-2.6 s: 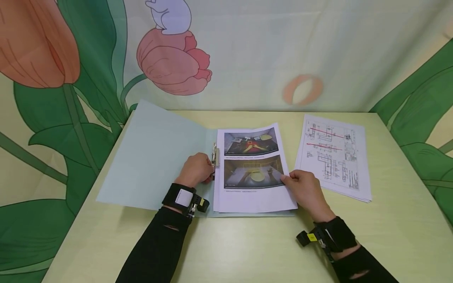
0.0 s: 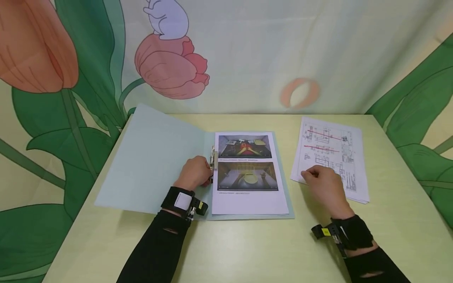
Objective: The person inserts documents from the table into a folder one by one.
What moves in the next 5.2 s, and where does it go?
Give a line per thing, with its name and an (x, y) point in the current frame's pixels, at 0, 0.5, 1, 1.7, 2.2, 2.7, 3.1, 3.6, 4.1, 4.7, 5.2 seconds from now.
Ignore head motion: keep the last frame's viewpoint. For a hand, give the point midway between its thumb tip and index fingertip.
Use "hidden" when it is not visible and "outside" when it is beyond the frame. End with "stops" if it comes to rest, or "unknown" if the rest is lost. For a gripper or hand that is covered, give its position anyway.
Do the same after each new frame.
technical drawing sheet with two near-parallel red lines: (331, 156) (330, 155) (323, 154) (322, 155) (326, 153) (327, 136) (293, 138) (268, 168) (260, 170) (251, 172) (248, 171)
right hand: (301, 173) (329, 179) (341, 176) (349, 177) (358, 169) (356, 153) (321, 161) (296, 180) (287, 182) (279, 183) (276, 184)

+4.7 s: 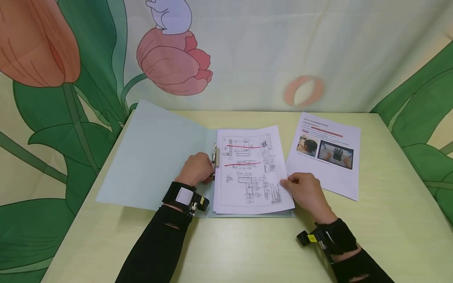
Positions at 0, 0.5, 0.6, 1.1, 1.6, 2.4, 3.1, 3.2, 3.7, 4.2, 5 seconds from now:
text sheet with red highlights and two small photos: (326, 154) (326, 154) (326, 154) (326, 154) (326, 154) (335, 154) (330, 153) (329, 153) (329, 154) (330, 153) (309, 132)
right hand: (281, 182) (278, 183) (278, 183) (278, 183) (293, 175) (317, 176) (349, 178) (350, 178) (357, 179) (363, 172) (338, 164)

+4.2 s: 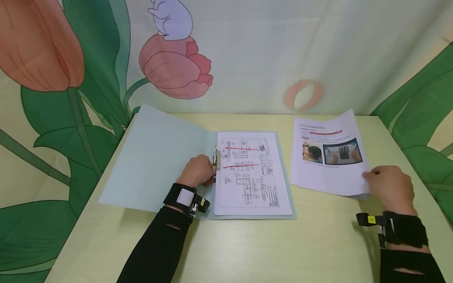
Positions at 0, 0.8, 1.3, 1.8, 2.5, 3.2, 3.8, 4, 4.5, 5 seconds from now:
text sheet with red highlights and two small photos: (329, 154) (308, 134) (277, 161) (268, 166) (252, 170) stops
right hand: (363, 173) (338, 165) (307, 183) (295, 191) (281, 193) (280, 190) (280, 185) (282, 185) (310, 167) (341, 176)

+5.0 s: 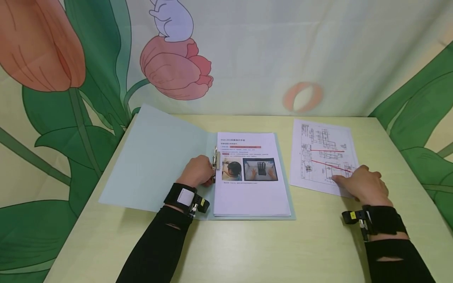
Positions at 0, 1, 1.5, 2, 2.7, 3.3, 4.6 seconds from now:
technical drawing sheet with two diverging red lines: (325, 157) (326, 157) (329, 156) (304, 158) (267, 160) (263, 171) (252, 170)
right hand: (340, 177) (356, 179) (359, 170) unknown

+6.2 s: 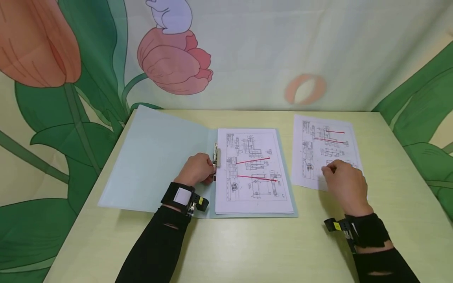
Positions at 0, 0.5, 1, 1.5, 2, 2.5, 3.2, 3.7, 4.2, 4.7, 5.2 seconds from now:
technical drawing sheet with one short and one long red line: (328, 154) (326, 154) (324, 155) (327, 154) (330, 152) (330, 143) (326, 129) (276, 158) (260, 172) (252, 172) (250, 171)
right hand: (321, 169) (343, 178) (352, 175) (358, 175) (360, 171) (360, 162) (347, 159) (307, 175) (291, 186) (283, 184) (282, 184)

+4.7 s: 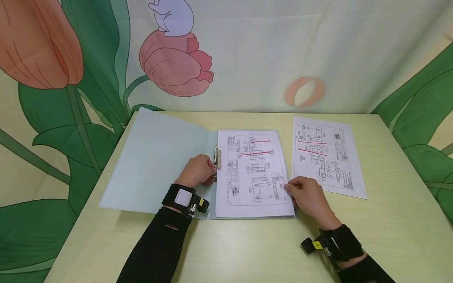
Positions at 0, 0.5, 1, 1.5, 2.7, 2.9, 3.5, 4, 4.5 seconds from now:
light blue clip folder: (202, 163) (202, 163) (202, 163) (202, 163) (215, 166) stops
technical drawing sheet with one short and one long red line: (253, 172) (252, 171) (253, 172) (270, 172) stops
technical drawing sheet with two closely spaced red lines: (328, 155) (328, 155) (328, 155) (328, 155) (328, 156) (329, 156) (331, 153) (343, 140) (341, 119)
left hand: (214, 171) (214, 170) (215, 170) (206, 162) (220, 185) stops
right hand: (284, 185) (282, 185) (284, 184) (286, 182) (350, 176) (346, 179) (356, 172) (371, 158) (360, 155)

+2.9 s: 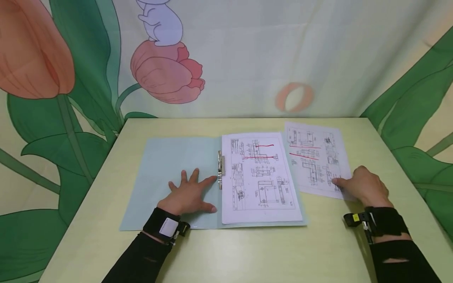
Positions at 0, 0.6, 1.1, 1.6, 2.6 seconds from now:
technical drawing sheet with two closely spaced red lines: (319, 160) (321, 157) (331, 143) (328, 124) (261, 176)
right hand: (337, 182) (346, 175) (360, 160) (348, 158) (293, 191)

